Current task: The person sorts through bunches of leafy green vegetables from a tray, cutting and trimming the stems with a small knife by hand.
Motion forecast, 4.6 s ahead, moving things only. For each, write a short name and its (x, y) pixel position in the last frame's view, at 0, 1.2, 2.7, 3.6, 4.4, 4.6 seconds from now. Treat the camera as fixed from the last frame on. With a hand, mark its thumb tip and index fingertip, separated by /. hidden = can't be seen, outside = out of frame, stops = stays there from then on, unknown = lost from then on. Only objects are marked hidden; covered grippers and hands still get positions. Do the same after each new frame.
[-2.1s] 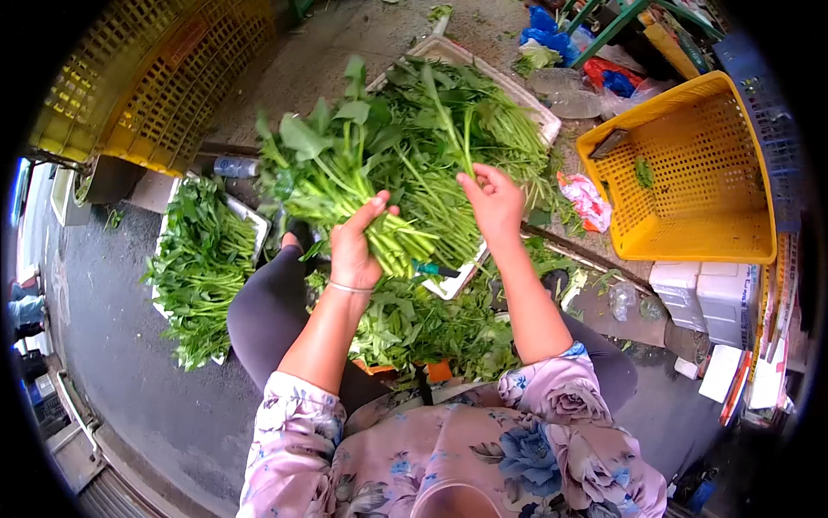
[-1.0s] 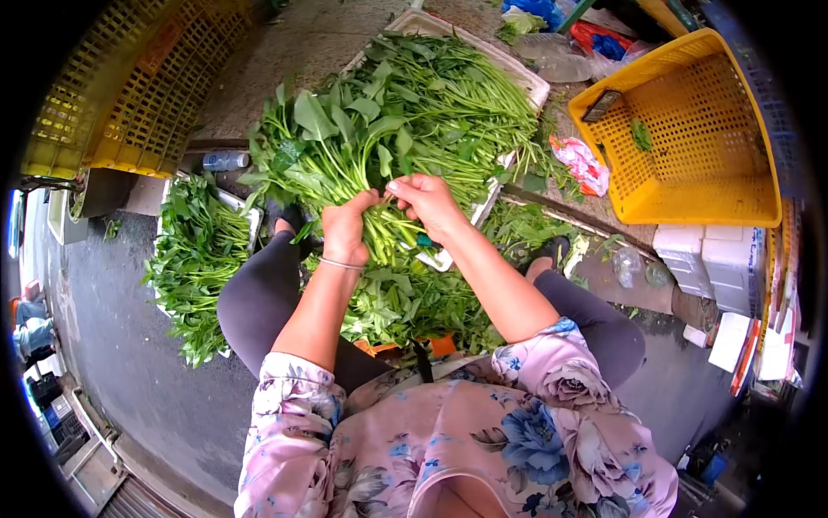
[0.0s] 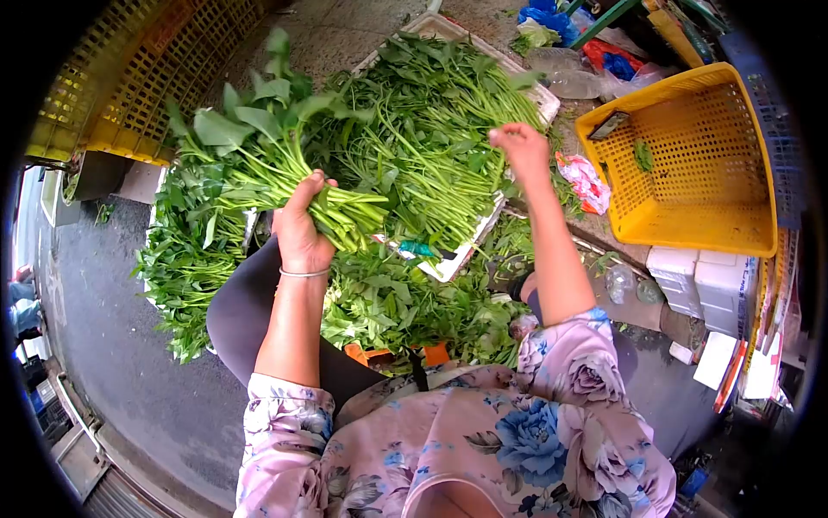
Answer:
bunch of water spinach: (279, 171) (341, 158) (314, 188) (342, 177) (339, 187) (339, 188)
left hand: (316, 178)/(319, 174) (387, 192)/(368, 175) (349, 193)/(347, 192) (386, 205)/(375, 184) (369, 191)/(373, 190) (372, 195)/(374, 195)
right hand: (495, 133)/(501, 131) (428, 223)/(438, 219) (470, 185)/(466, 186) (408, 207)/(410, 195) (433, 216)/(440, 218) (451, 217)/(455, 219)

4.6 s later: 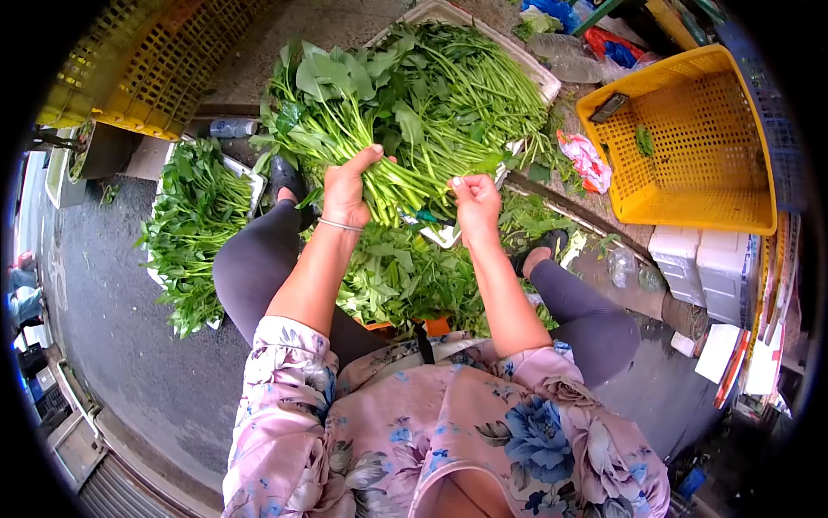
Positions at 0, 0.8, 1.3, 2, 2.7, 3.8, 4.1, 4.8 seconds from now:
bunch of water spinach: (347, 142) (339, 128) (347, 129) (348, 128) (384, 137) (343, 129) stops
left hand: (378, 149)/(380, 151) (378, 146)/(375, 145) (367, 143)/(369, 143) (381, 155)/(371, 145) (399, 178)/(408, 160) (386, 159)/(383, 143) (392, 155)/(385, 141) (377, 145)/(378, 145)
right hand: (454, 177)/(458, 180) (425, 160)/(426, 173) (437, 177)/(433, 165) (406, 173)/(404, 169) (403, 184)/(394, 191) (409, 159)/(414, 146) (402, 165)/(402, 166) (448, 180)/(449, 179)

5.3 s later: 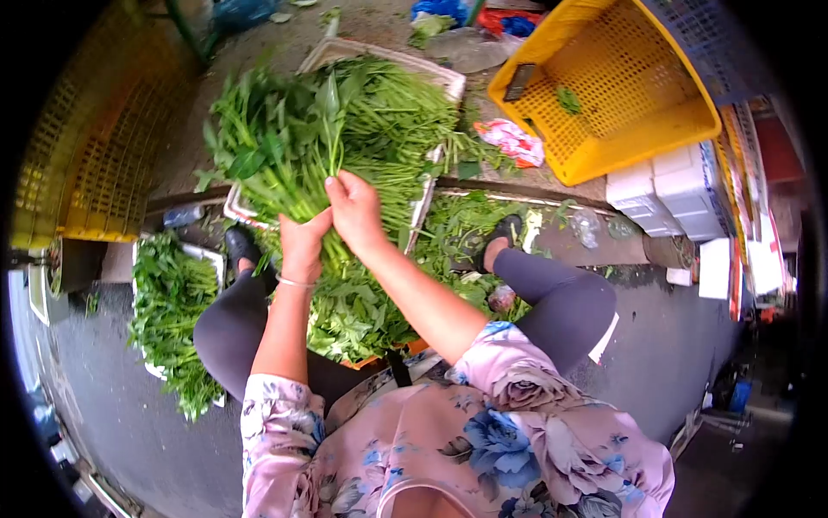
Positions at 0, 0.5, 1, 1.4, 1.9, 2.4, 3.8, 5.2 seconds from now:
bunch of water spinach: (285, 171) (292, 175) (245, 196) (225, 197) (234, 195) (257, 187) (251, 203) (268, 204)
left hand: (334, 207)/(321, 187) (336, 223)/(333, 202) (273, 207)/(282, 191) (253, 206)/(264, 190) (267, 205)/(277, 191) (302, 189)/(295, 178) (283, 198)/(289, 195) (293, 218)/(308, 196)
right hand: (329, 178)/(329, 188) (325, 163)/(323, 185) (372, 115)/(373, 120) (361, 117)/(373, 112) (376, 88)/(378, 89) (323, 195)/(324, 178) (344, 208)/(349, 209) (321, 215)/(319, 223)

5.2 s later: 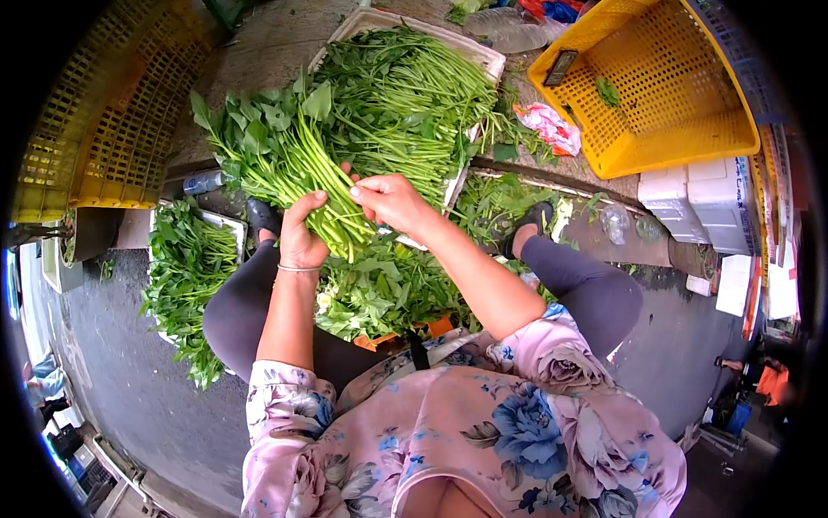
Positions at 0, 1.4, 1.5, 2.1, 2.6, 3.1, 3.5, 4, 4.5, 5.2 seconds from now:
bunch of water spinach: (295, 175) (190, 202) (188, 207) (185, 204) (191, 212) (188, 219) (182, 228) (182, 228) (199, 220) (198, 226)
small teal-handled knife: (389, 223) (389, 223) (389, 223) (389, 223) (389, 223) (369, 193) (390, 187) stops
handful of loose green stalks: (395, 145) (367, 158) (362, 141) (408, 106) (350, 116) stops
left hand: (322, 191)/(339, 168) (196, 208)/(203, 185) (193, 212)/(200, 189) (185, 214)/(196, 190) (188, 219)/(198, 191) (186, 222)/(195, 198) (180, 231)/(188, 206) (184, 236)/(190, 210) (196, 230)/(204, 205) (193, 230)/(202, 203)
right hand: (353, 189)/(350, 197) (369, 158)/(379, 121) (373, 134)/(382, 112) (423, 80)/(447, 76) (360, 184)/(372, 168) (352, 144)/(362, 146) (394, 125)/(397, 123) (444, 144)/(434, 143) (399, 265)/(407, 261) (382, 172)/(386, 177)

